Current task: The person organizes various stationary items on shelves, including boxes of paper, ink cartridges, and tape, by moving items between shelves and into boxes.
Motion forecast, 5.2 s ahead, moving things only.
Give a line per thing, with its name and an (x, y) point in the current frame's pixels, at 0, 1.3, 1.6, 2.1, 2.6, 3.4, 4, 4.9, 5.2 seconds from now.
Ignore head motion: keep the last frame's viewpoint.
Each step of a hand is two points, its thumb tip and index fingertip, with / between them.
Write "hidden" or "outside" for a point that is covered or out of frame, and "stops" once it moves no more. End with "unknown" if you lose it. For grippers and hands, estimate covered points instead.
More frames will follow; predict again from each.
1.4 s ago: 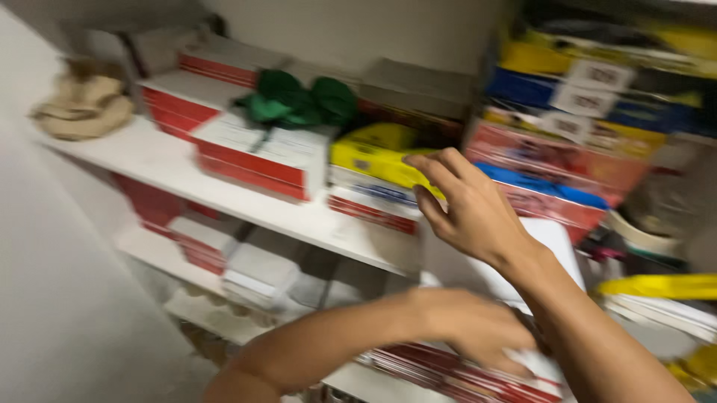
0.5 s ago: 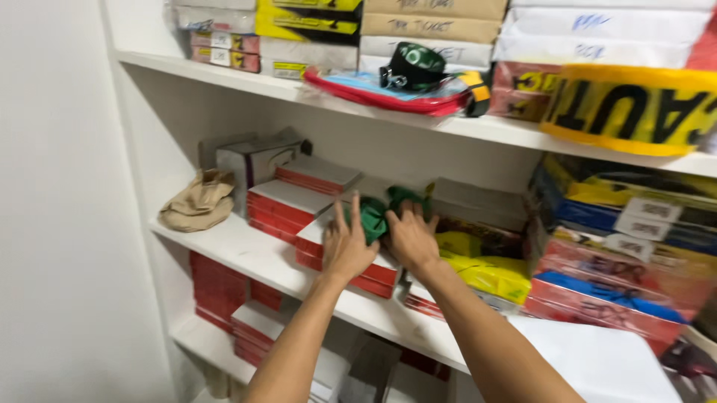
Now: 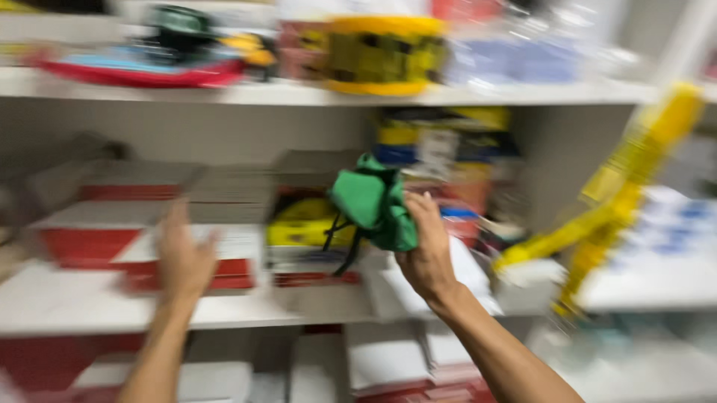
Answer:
green cloth with dark straps: (375, 207) outside outside outside outside outside outside outside outside
left hand: (217, 230)/(186, 200) outside outside/(716, 269) outside outside outside outside outside outside
right hand: (396, 229)/(401, 202) outside outside outside outside outside outside outside outside

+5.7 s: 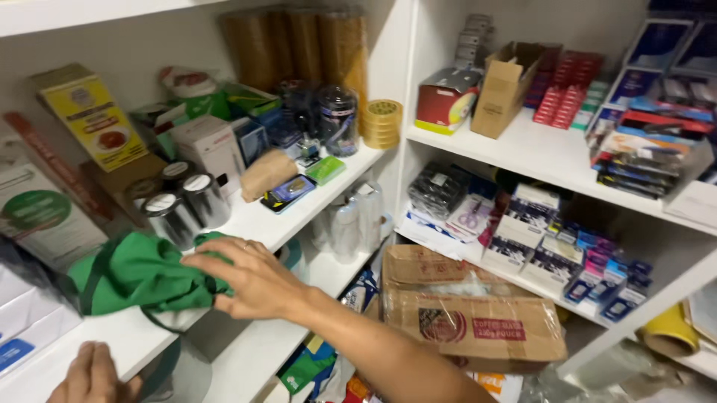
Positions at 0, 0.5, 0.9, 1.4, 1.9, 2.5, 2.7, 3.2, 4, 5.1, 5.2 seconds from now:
green cloth with dark straps: (146, 274) (132, 282) (127, 283) (144, 271) (139, 280) (72, 333) (91, 334) outside (13, 372) (202, 254) (218, 240)
shiny black ribbon roll: (170, 221) (170, 221) (170, 221) (170, 221) (170, 221) (170, 221) (170, 221) (170, 221) (170, 221) (190, 275) (187, 277)
left hand: (132, 367)/(103, 345) (136, 368)/(113, 326) (139, 370)/(121, 324) (148, 381)/(115, 330) (177, 345)/(133, 328) (36, 369)/(27, 377) outside outside outside (197, 271)/(181, 257) (194, 271)/(178, 254)
right hand: (220, 296)/(187, 260) (193, 295)/(162, 268) (169, 312)/(157, 266) (181, 295)/(175, 271) (178, 305)/(164, 279) (136, 346)/(96, 329) (154, 337)/(117, 319) outside (106, 351)/(32, 359) (227, 284)/(213, 243) (223, 257)/(216, 226)

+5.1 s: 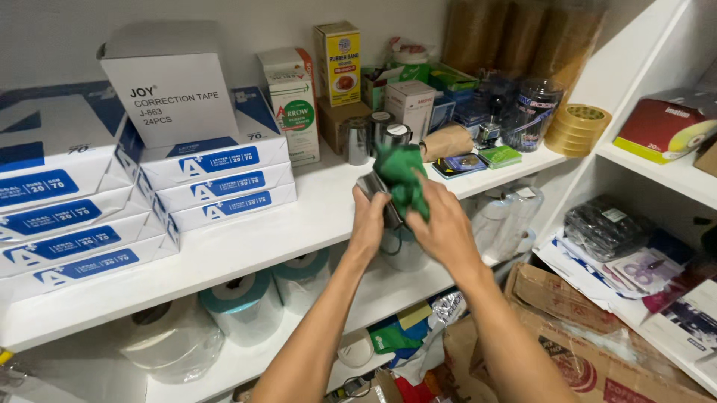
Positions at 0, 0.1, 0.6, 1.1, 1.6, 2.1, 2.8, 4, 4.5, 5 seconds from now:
green cloth with dark straps: (401, 179) (411, 175) (389, 161) (414, 164) (402, 192) (444, 249) (434, 316) (492, 268) (530, 194) (555, 250)
shiny black ribbon roll: (378, 196) (379, 195) (373, 206) (385, 219) (392, 226) (416, 230) (363, 305) stops
shiny black ribbon roll: (398, 137) (398, 137) (398, 137) (398, 137) (398, 137) (398, 137) (398, 137) (404, 147) (484, 218) (522, 256)
left hand: (389, 192)/(373, 181) (391, 190)/(374, 177) (361, 178)/(374, 181) (406, 203)/(396, 186) (412, 237)/(396, 210) (444, 240)/(408, 211) (373, 313)/(354, 291) (415, 149)/(388, 132) (491, 201)/(479, 187) (544, 210)/(534, 217)
right hand: (409, 210)/(413, 173) (411, 189)/(412, 164) (396, 208)/(398, 169) (412, 191)/(420, 163) (420, 219)/(407, 192) (448, 243)/(447, 233) (423, 303)/(436, 292) (490, 271)/(494, 259) (539, 255)/(550, 218) (544, 280)/(553, 261)

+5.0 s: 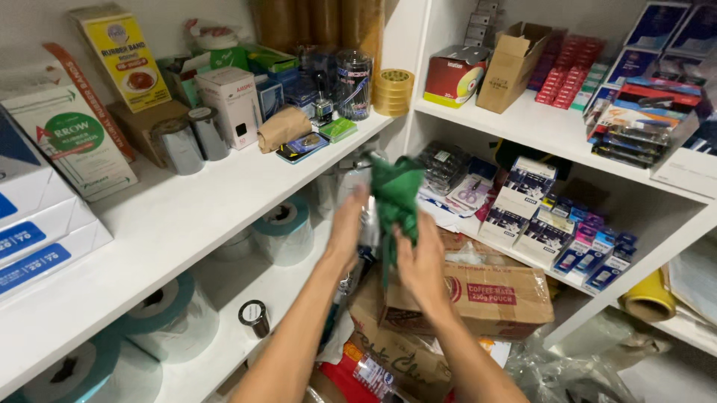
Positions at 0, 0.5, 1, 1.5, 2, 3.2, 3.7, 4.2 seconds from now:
green cloth with dark straps: (395, 201) (423, 171) (392, 185) (400, 221) (363, 239) (327, 253) (311, 248) (323, 214)
shiny black ribbon roll: (365, 218) (394, 218) (387, 219) (364, 204) (314, 238) hidden (267, 284) (267, 284)
shiny black ribbon roll: (179, 146) (179, 146) (179, 146) (179, 146) (179, 146) (179, 146) (171, 135) (234, 176)
left hand: (372, 170)/(373, 177) (391, 190)/(391, 199) (409, 242)/(388, 214) (382, 213)/(342, 175) (337, 238)/(297, 215) (303, 238)/(299, 230) (201, 144)/(182, 139) (250, 174)/(197, 146)
right hand: (394, 231)/(397, 211) (414, 197)/(421, 179) (414, 214)/(404, 188) (402, 210)/(394, 208) (357, 243)/(363, 235) (318, 258)/(326, 249) (308, 256)/(313, 241) (316, 234)/(330, 215)

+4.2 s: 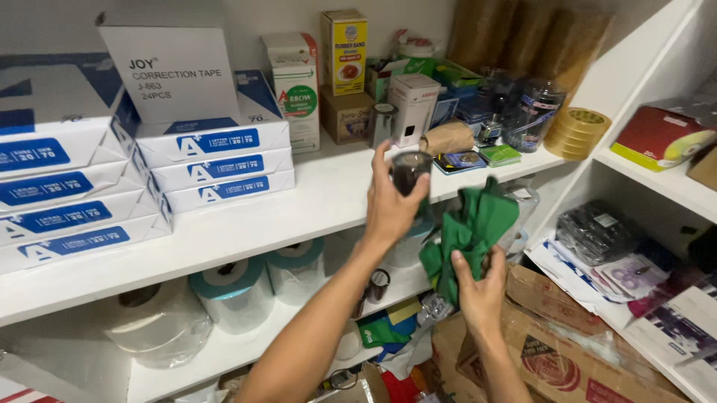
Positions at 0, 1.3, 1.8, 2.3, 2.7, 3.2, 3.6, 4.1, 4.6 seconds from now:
green cloth with dark straps: (470, 237) (506, 191) (471, 241) (481, 198) (473, 287) (471, 324) (497, 325) (472, 293) (476, 291)
shiny black ribbon roll: (410, 176) (458, 240) (440, 242) (465, 252) (447, 242) (411, 268) (409, 267) (408, 272) (406, 277)
left hand: (426, 178)/(390, 142) (457, 208)/(458, 206) (432, 211)/(442, 204) (484, 277)/(466, 213) (463, 258)/(436, 216) (417, 282)/(407, 253) (415, 284)/(403, 258) (469, 257)/(455, 255) (410, 135)/(393, 137)
right hand: (459, 254)/(476, 241) (490, 217)/(508, 197) (464, 254)/(472, 242) (491, 225)/(494, 202) (485, 270)/(481, 262) (483, 318)/(488, 306) (505, 317)/(500, 307) (476, 292)/(474, 281) (484, 294)/(485, 281)

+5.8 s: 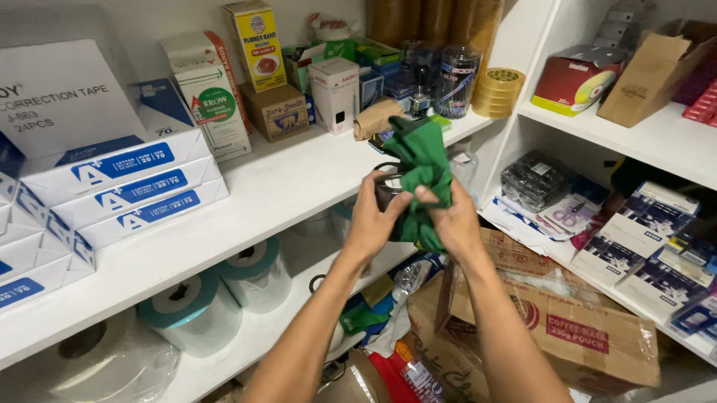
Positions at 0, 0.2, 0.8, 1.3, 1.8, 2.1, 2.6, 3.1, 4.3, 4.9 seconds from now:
green cloth with dark straps: (420, 177) (415, 199) (434, 194) (396, 198) (408, 224) (418, 220) (396, 248) (390, 274) (221, 193) (180, 226)
shiny black ribbon roll: (391, 193) (387, 204) (398, 192) (390, 192) (381, 192) (388, 201) (336, 242) (323, 277) (310, 275) (310, 275)
left hand: (413, 193)/(388, 173) (384, 181)/(375, 171) (392, 180)/(380, 160) (428, 243)/(410, 198) (394, 172)/(380, 157) (396, 195)/(384, 170) (349, 245)/(328, 220) (337, 288)/(317, 264) (258, 213)/(238, 181) (175, 256)/(173, 218)
right hand: (409, 188)/(418, 180) (402, 194)/(407, 197) (430, 195)/(429, 198) (411, 244)/(407, 217) (418, 209)/(396, 212) (424, 200)/(409, 205) (394, 231)/(404, 230) (382, 259)/(391, 259) (266, 233)/(236, 197) (229, 136)/(245, 128)

